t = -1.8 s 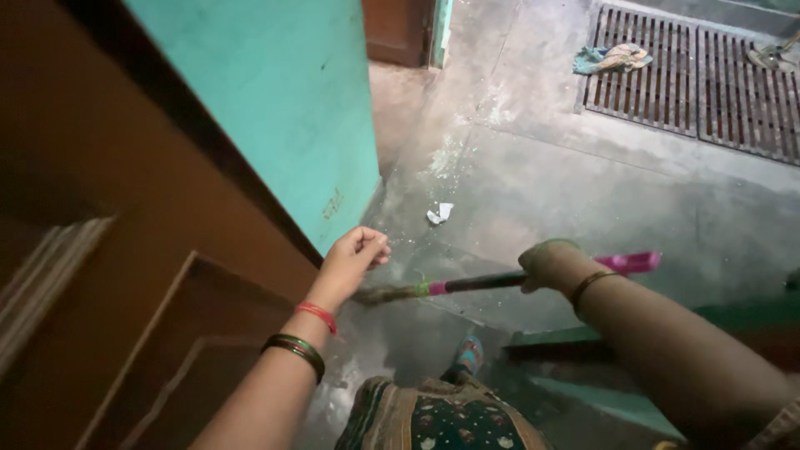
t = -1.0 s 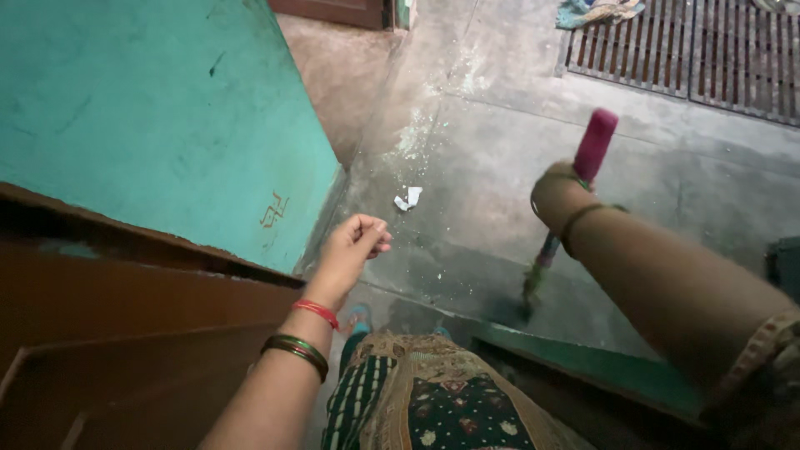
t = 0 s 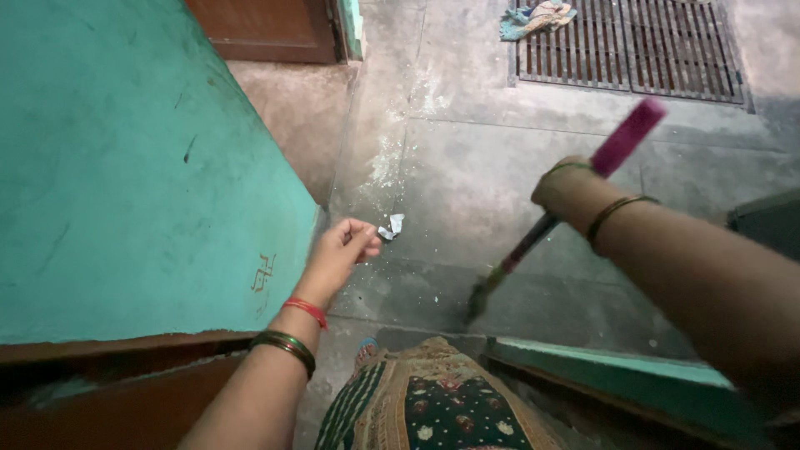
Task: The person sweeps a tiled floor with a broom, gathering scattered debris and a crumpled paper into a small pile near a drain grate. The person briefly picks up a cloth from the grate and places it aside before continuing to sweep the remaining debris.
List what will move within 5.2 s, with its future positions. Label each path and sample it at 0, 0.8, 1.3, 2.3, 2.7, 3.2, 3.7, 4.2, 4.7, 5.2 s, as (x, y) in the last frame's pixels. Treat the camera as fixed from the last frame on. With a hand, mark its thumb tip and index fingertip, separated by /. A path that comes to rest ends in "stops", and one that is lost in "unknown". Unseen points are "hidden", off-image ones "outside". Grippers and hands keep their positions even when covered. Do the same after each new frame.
grass broom with pink and black handle: (538, 233) (456, 240) (470, 261) (461, 273) (459, 259) (457, 267) (461, 270) (461, 298) (478, 284) (492, 278)
left hand: (370, 229)/(374, 233) (348, 230)/(353, 235) (350, 230)/(354, 237) (347, 232)/(350, 238) (343, 226)/(346, 231) (347, 225)/(350, 230) (351, 219)/(355, 224) (355, 217)/(358, 223) (349, 223)/(352, 228) (355, 225)/(358, 229)
right hand: (562, 212)/(547, 208) (494, 229)/(484, 224) (509, 256)/(508, 243) (503, 275)/(500, 259) (497, 274)/(495, 262) (490, 281)/(489, 266) (493, 286)/(495, 274) (501, 301)/(500, 283) (516, 302)/(517, 289) (524, 305)/(530, 292)

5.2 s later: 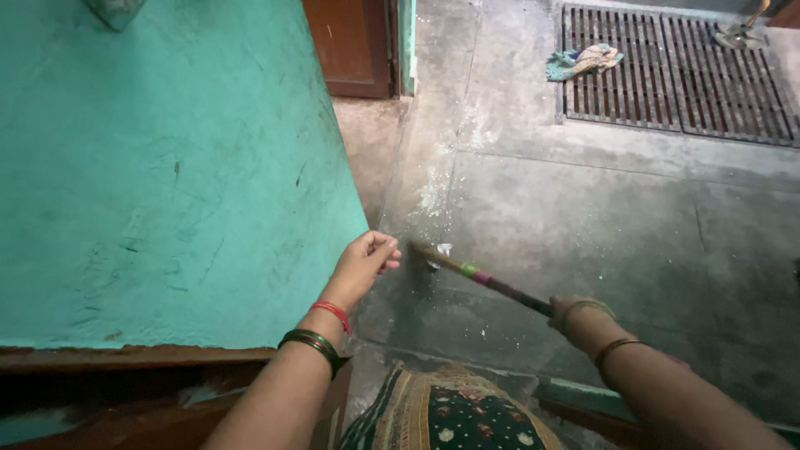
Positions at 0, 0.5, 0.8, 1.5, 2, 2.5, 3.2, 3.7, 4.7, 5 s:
grass broom with pink and black handle: (519, 296) (537, 322) (552, 277) (533, 309) (530, 314) (577, 278) (578, 289) (580, 330) (596, 323) (582, 329)
crumpled white paper: (440, 254) (440, 254) (460, 214) (486, 149) stops
left hand: (392, 242)/(394, 246) (391, 242)/(393, 246) (393, 243)/(395, 247) (392, 245)/(393, 250) (392, 245)/(393, 248) (399, 246)/(400, 250) (414, 247)/(415, 251) (445, 266)/(445, 269) (446, 288)/(446, 292) (454, 288)/(453, 291)
right hand: (552, 323)/(557, 311) (585, 327)/(582, 315) (588, 307)/(591, 294) (574, 326)/(571, 310) (581, 314)/(583, 308) (618, 303)/(617, 291) (617, 306)/(616, 295) (633, 335)/(624, 317) (631, 348)/(630, 330) (630, 350)/(628, 328)

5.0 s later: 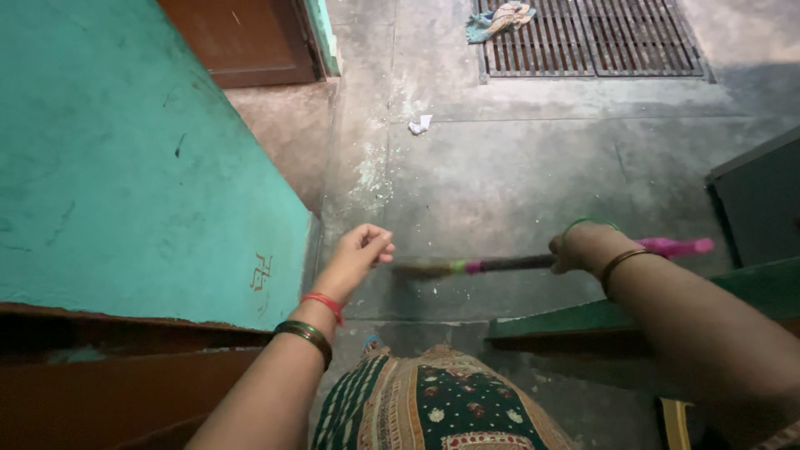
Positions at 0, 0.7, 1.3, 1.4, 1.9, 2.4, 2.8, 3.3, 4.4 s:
grass broom with pink and black handle: (518, 262) (502, 261) (508, 238) (496, 246) (485, 240) (428, 264) (411, 237) (430, 251) (355, 187)
left hand: (386, 235)/(388, 239) (387, 235)/(389, 240) (379, 227)/(380, 232) (382, 221)/(384, 226) (377, 181)/(379, 189) (369, 168)/(369, 175) (347, 175)/(350, 183) (347, 177)/(350, 184) (317, 219)/(322, 216)
right hand: (558, 272)/(558, 256) (543, 274)/(542, 257) (538, 258)/(539, 245) (534, 260)/(533, 247) (513, 259)/(514, 247) (465, 252)/(459, 244) (444, 261)/(441, 251) (459, 267)/(461, 258) (412, 218)/(423, 214)

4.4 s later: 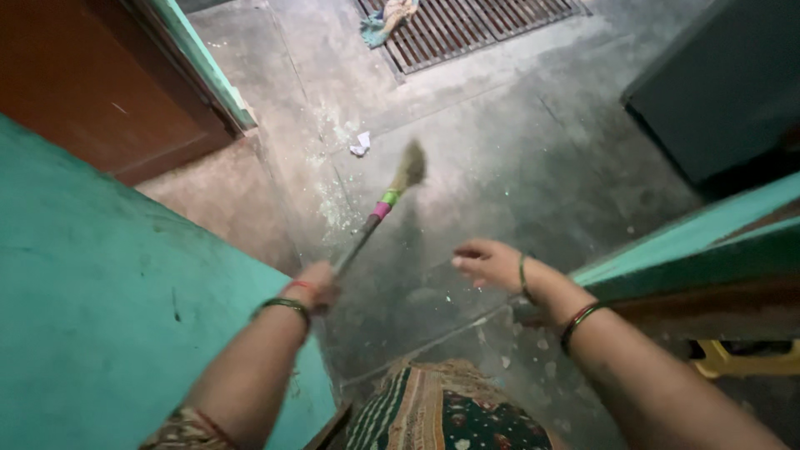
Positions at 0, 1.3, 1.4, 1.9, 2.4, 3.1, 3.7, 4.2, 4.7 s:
grass broom with pink and black handle: (356, 245) (357, 327) (350, 324) (360, 307) (350, 293) (384, 301) (425, 314) (444, 288) (416, 275)
left hand: (334, 293)/(335, 287) (318, 322)/(317, 319) (313, 323)/(314, 318) (328, 319)/(328, 309) (322, 304)/(322, 301) (360, 307)/(359, 310) (399, 315)/(396, 318) (418, 303)/(415, 297) (396, 284)/(392, 289)
right hand: (454, 264)/(453, 253) (489, 273)/(486, 266) (490, 274)/(488, 267) (490, 268)/(484, 262) (497, 273)/(490, 266) (531, 255)/(524, 250) (555, 239)/(545, 236) (569, 231)/(558, 227) (565, 230)/(555, 228)

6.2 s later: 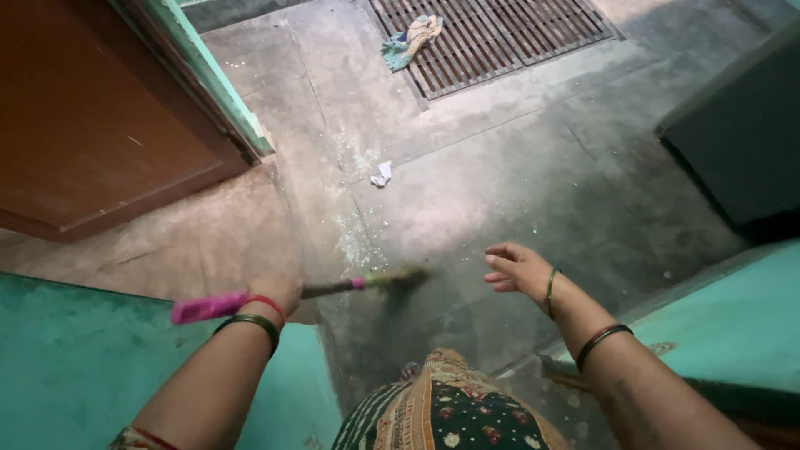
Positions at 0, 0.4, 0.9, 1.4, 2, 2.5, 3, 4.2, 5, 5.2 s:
grass broom with pink and black handle: (322, 289) (338, 293) (333, 265) (407, 315) (357, 256) (451, 332) (384, 257) (473, 181) (525, 206) (523, 187)
left hand: (294, 287)/(296, 284) (300, 303)/(305, 296) (309, 277)/(310, 280) (374, 305)/(375, 305) (333, 266)/(335, 268) (418, 316)/(417, 318) (362, 267)/(360, 268) (445, 173)/(437, 175) (401, 213)/(396, 216) (405, 214)/(401, 216)
right hand: (491, 258)/(487, 253) (481, 255)/(477, 252) (494, 256)/(490, 253) (507, 252)/(504, 250) (525, 258)/(521, 256) (565, 276)/(560, 273) (567, 298)/(563, 295) (474, 194)/(476, 208) (558, 190)/(551, 188) (563, 180)/(556, 181)

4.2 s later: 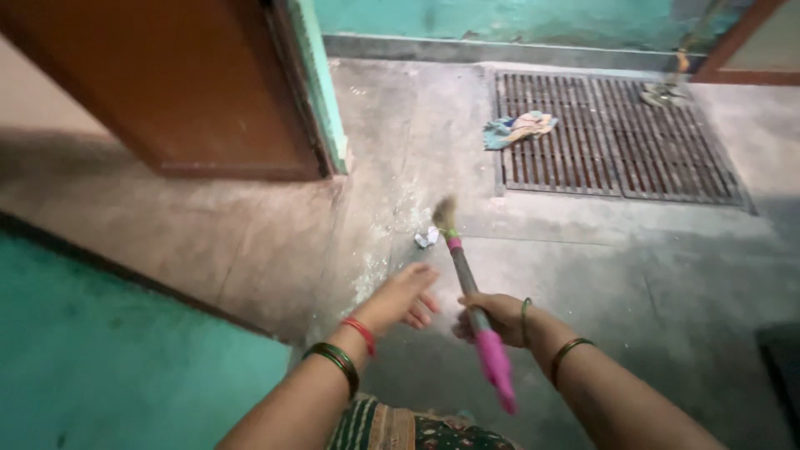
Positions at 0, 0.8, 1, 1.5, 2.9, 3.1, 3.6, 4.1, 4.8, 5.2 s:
grass broom with pink and black handle: (469, 286) (521, 334) (527, 314) (544, 344) (508, 344) (507, 352) (514, 322) (496, 313) (477, 324) (461, 296)
left hand: (429, 270)/(429, 268) (381, 289)/(380, 289) (385, 292)/(386, 291) (412, 272)/(412, 273) (407, 278)/(409, 281) (405, 284)/(407, 285) (381, 288)/(384, 289) (349, 283)/(353, 284) (326, 264)/(331, 265) (324, 262)/(330, 264)
right hand: (463, 300)/(462, 315) (563, 333)/(558, 328) (572, 326)/(567, 323) (586, 348)/(581, 331) (555, 349)/(546, 337) (548, 352)/(539, 342) (557, 335)/(552, 320) (531, 328)/(530, 315) (509, 334)/(511, 318) (500, 304)/(502, 291)

